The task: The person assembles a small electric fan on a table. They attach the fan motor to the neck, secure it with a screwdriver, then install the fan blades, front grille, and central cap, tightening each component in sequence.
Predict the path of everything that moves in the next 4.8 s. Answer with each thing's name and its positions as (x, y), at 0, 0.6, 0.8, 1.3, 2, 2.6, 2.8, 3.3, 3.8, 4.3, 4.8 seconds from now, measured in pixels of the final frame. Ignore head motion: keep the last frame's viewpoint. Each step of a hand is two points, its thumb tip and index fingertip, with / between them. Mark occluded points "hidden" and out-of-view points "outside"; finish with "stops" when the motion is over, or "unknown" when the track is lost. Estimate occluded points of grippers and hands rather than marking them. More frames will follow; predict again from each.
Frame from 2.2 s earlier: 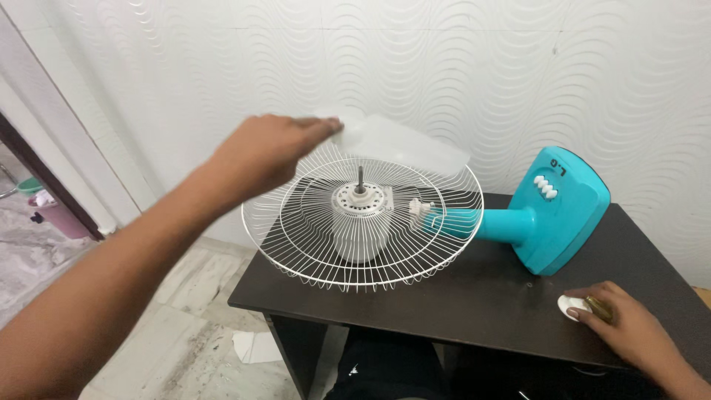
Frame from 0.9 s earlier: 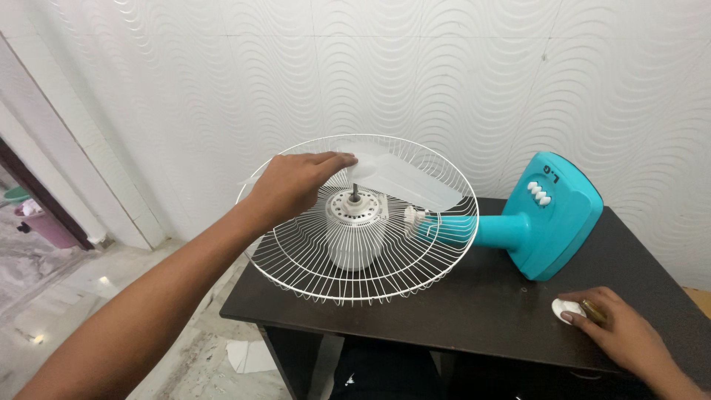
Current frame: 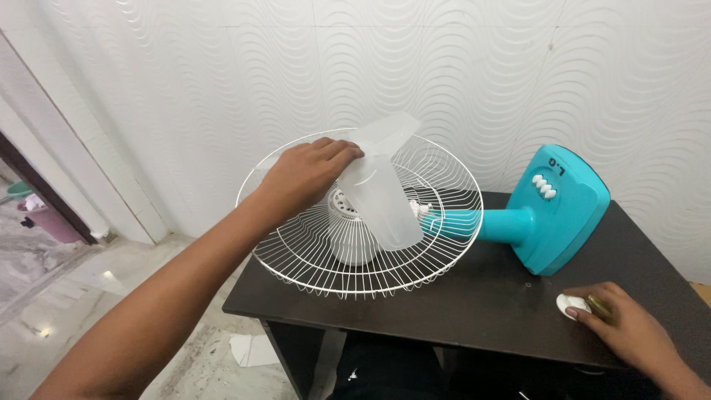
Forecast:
translucent three-blade fan propeller: (362, 167) (362, 167) (363, 183) (363, 184) (397, 181) (427, 195) stops
white round blade cap: (572, 306) (571, 305) (570, 306) (558, 300) (495, 190) (425, 179) (422, 180) (427, 174) (426, 175) (428, 174) (432, 173)
yellow-handled screwdriver: (599, 308) (598, 308) (597, 308) (593, 306) (540, 194) (447, 173) (454, 168) (456, 169) stops
teal table fan with white wire grille: (428, 220) (428, 220) (428, 220) (428, 220) (459, 222) (495, 226) stops
left hand: (336, 167)/(357, 152) (338, 162)/(352, 157) (337, 172)/(362, 169) (277, 168)/(267, 138) (284, 184)/(294, 165) (316, 167)/(299, 132) (361, 173)/(365, 148) (426, 205)/(425, 159) (426, 205)/(418, 155) (429, 208)/(421, 161) (427, 208)/(421, 160)
right hand: (572, 311)/(575, 300) (572, 312)/(582, 303) (573, 313)/(582, 304) (561, 304)/(560, 290) (497, 204)/(489, 180) (429, 185)/(419, 167) (425, 185)/(428, 169) (426, 193)/(428, 172) (427, 194)/(446, 177) (428, 195)/(434, 166) (428, 194)/(444, 166)

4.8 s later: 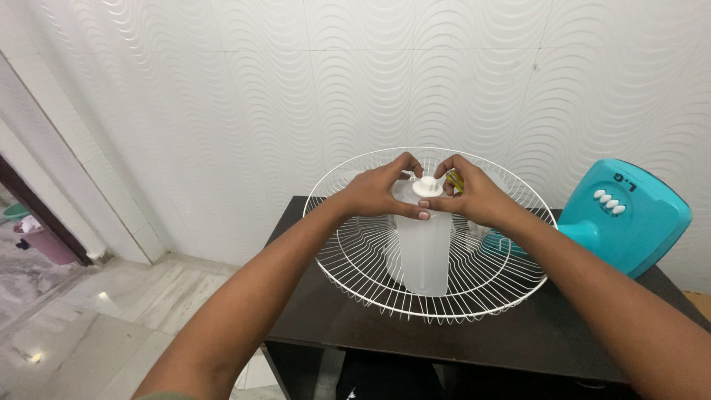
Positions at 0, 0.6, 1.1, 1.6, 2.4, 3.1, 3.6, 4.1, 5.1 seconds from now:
yellow-handled screwdriver: (454, 180) (449, 170) (464, 153) (442, 163) (439, 166) (443, 163) (437, 173) (446, 173) (446, 178)
left hand: (424, 220)/(417, 174) (424, 218)/(415, 157) (423, 220)/(414, 146) (424, 220)/(416, 148) (425, 222)/(419, 148) (424, 222)/(417, 148) (423, 222)/(415, 149) (422, 221)/(414, 187) (426, 216)/(408, 183)
right hand: (425, 207)/(439, 179) (425, 191)/(424, 174) (438, 169)/(444, 180) (425, 192)/(430, 181) (423, 191)/(429, 180) (427, 189)/(420, 178) (425, 195)/(426, 178) (419, 195)/(436, 186) (428, 191)/(434, 181)

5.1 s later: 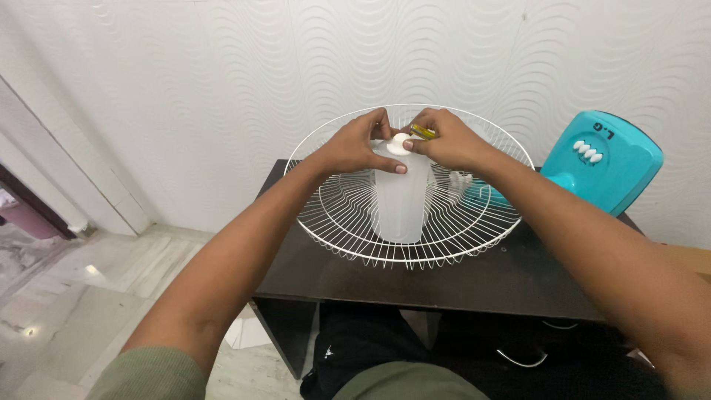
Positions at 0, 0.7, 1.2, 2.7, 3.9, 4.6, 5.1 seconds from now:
translucent three-blade fan propeller: (401, 161) (402, 166) (400, 166) (400, 167) (403, 165) (409, 167) (416, 168)
white round blade cap: (400, 144) (402, 150) (396, 151) (399, 152) (405, 150) (405, 150) (416, 152)
yellow-handled screwdriver: (422, 131) (410, 130) (396, 135) (406, 138) (514, 87) (634, 227) (645, 226)
left hand: (402, 171)/(384, 138) (402, 179)/(383, 144) (399, 179)/(377, 145) (398, 180)/(383, 141) (402, 180)/(386, 140) (313, 140)/(291, 116) (295, 183)/(297, 161)
right hand: (404, 146)/(410, 136) (406, 153)/(411, 136) (392, 156)/(413, 143) (396, 155)/(420, 152) (478, 94)/(498, 93) (586, 221)/(615, 215) (596, 219)/(623, 212)

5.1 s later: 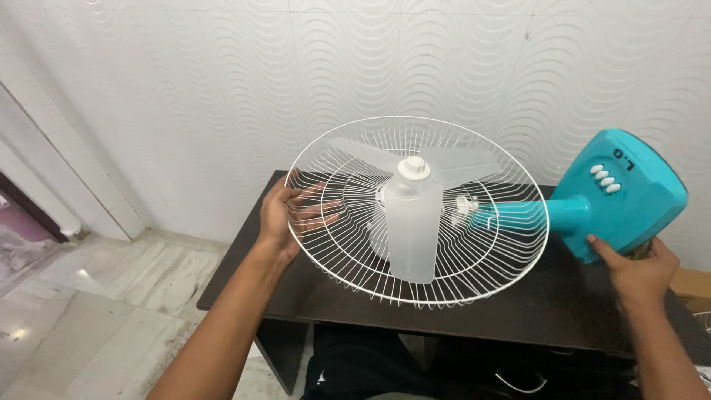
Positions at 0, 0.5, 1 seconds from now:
translucent three-blade fan propeller: (414, 183) (392, 182) (385, 174)
white round blade cap: (414, 168) (392, 166) (386, 158)
yellow-handled screwdriver: (641, 251) (619, 250) (603, 246)
teal table fan with white wire grille: (478, 213) (457, 213) (454, 209)
left hand: (292, 193)/(295, 170) (277, 195)/(282, 174) (279, 176)/(288, 166)
right hand: (592, 241)/(619, 235) (573, 239)/(595, 238) (560, 234)/(584, 226)

